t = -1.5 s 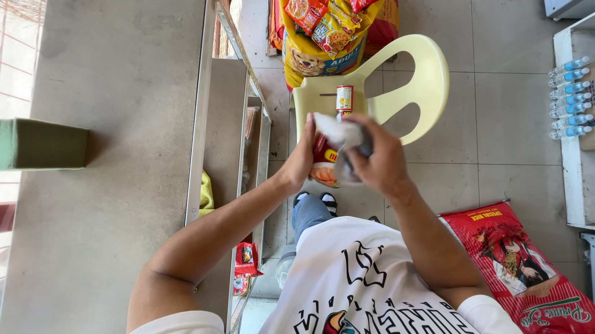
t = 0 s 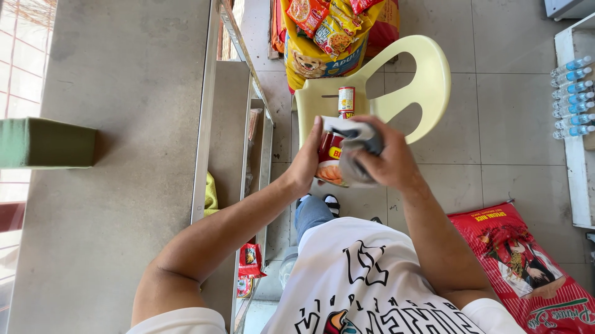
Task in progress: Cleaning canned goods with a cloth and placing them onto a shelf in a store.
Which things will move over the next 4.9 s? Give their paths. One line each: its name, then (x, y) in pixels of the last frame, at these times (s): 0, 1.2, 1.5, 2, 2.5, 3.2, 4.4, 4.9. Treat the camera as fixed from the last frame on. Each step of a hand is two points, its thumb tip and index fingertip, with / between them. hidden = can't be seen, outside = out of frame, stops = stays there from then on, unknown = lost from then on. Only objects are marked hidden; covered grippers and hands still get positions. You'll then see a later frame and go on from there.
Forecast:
grey and white cloth: (356, 148) (354, 163) (358, 163) (364, 165) (375, 170) (364, 174) (364, 161) (372, 157)
left hand: (318, 114)/(347, 130) (348, 146)/(352, 134) (351, 153)/(351, 135) (342, 145)/(346, 135) (352, 185)/(351, 137) (355, 196)/(353, 145) (344, 155)/(347, 129) (348, 148)/(350, 126)
right hand: (347, 153)/(349, 122) (339, 174)/(338, 137) (345, 175)/(344, 137) (346, 175)/(351, 148) (349, 188)/(353, 158) (360, 205)/(345, 167) (355, 181)/(344, 154) (384, 162)/(360, 156)

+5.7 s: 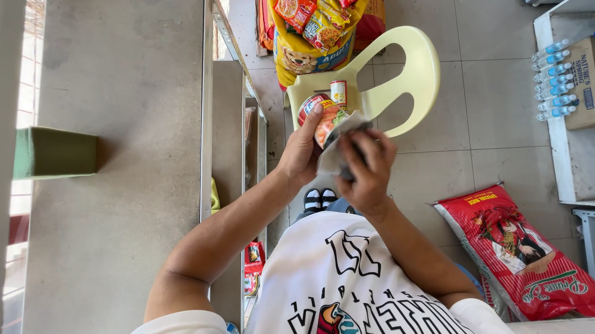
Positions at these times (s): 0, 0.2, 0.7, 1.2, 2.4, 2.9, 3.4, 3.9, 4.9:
grey and white cloth: (340, 147) (345, 146) (346, 135) (324, 147) (323, 150) (346, 135) (340, 129) (324, 151) (345, 137)
left hand: (321, 104)/(332, 120) (311, 98)/(324, 112) (314, 104)/(329, 119) (306, 99)/(328, 113) (305, 101)/(320, 118) (307, 103)/(323, 119) (310, 106)/(331, 119) (313, 108)/(333, 123) (315, 104)/(328, 120)
right hand: (336, 159)/(335, 137) (341, 165)/(337, 142) (339, 156)/(334, 133) (326, 165)/(317, 144) (319, 167)/(315, 150) (339, 155)/(339, 133) (328, 152)/(327, 127) (314, 178)/(311, 155) (344, 152)/(333, 134)

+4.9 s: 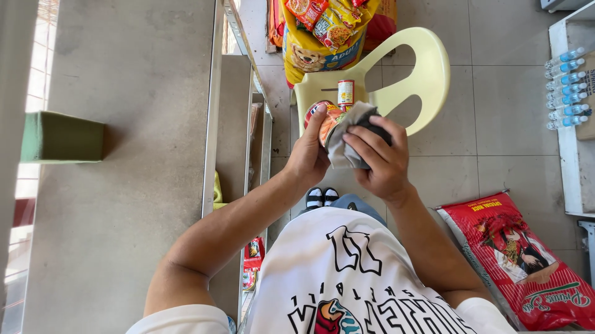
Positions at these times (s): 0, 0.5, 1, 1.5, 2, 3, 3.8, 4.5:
red beef loaf can: (325, 121) (337, 136) (329, 150) (346, 160) (345, 154) (344, 155) (328, 125) (327, 123)
grey and white cloth: (353, 137) (370, 139) (345, 138) (371, 142) (373, 137) (373, 154) (341, 157) (344, 177)
left hand: (324, 103)/(336, 119) (322, 102)/(342, 119) (325, 109)/(354, 124) (360, 124)/(369, 128) (351, 123)/(358, 123) (369, 173)/(360, 143) (311, 88)/(338, 107) (325, 107)/(335, 114)
right hand: (352, 153)/(341, 134) (369, 141)/(371, 116) (325, 157)/(340, 115) (356, 131)/(359, 114) (364, 125)/(367, 108) (371, 150)/(358, 141) (327, 180)/(336, 141) (352, 207)/(334, 161)

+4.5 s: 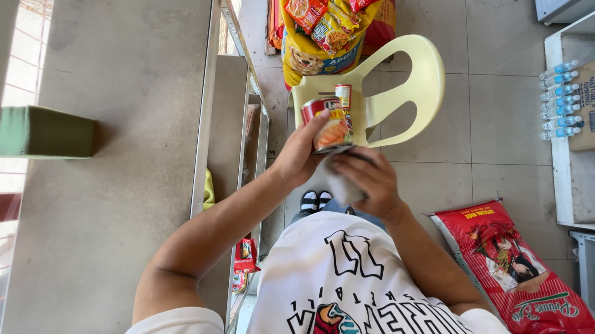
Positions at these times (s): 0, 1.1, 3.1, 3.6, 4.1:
red beef loaf can: (326, 124) (244, 226) outside hidden hidden
grey and white cloth: (342, 178) (352, 188) hidden hidden (371, 183)
left hand: (326, 107)/(334, 115) (267, 225)/(223, 193) unknown
right hand: (350, 208)/(332, 162) (335, 178)/(342, 173) unknown

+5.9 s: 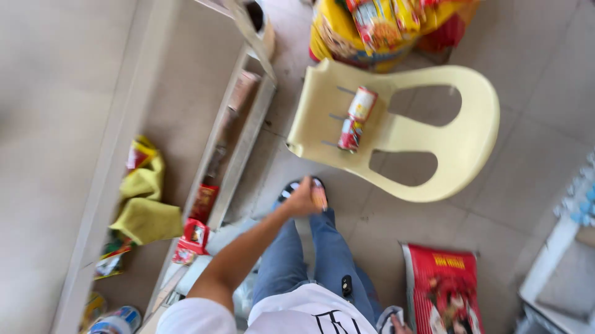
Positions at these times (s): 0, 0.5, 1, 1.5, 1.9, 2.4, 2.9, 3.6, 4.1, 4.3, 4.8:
grey and white cloth: hidden (404, 277) outside outside outside outside outside outside outside outside outside
small pink and yellow can: (318, 197) outside outside outside outside outside outside outside outside outside hidden
left hand: (320, 210)/(314, 186) outside outside outside outside outside outside outside outside outside outside

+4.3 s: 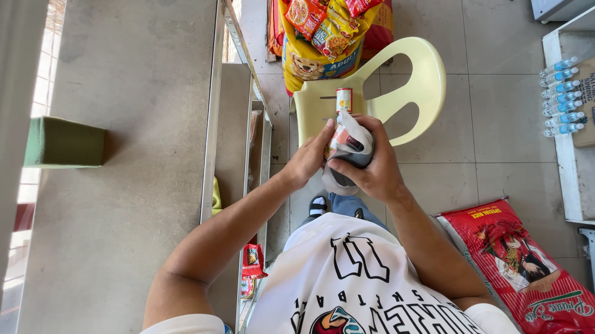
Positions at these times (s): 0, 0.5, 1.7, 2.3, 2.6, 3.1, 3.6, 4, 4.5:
grey and white cloth: (351, 154) (355, 153) (359, 155) (355, 156) (360, 154) (363, 156) (373, 152) (375, 150) (373, 155)
small pink and yellow can: (338, 142) hidden (339, 143) (339, 136) (346, 142) stops
left hand: (331, 119)/(338, 152) (333, 124)/(338, 159) (336, 123)/(346, 150) (347, 131)/(346, 141) (343, 128)/(348, 134) (345, 120)/(341, 126) (352, 142)/(353, 131) (353, 146)/(355, 130) (350, 143)/(349, 123)
right hand: (324, 165)/(349, 123) (345, 139)/(352, 126) (353, 139)/(362, 126) (340, 152)/(356, 122) (340, 160)/(355, 122) (360, 135)/(358, 122) (363, 137)/(371, 117) (371, 131)/(374, 125) (349, 153)/(366, 125)

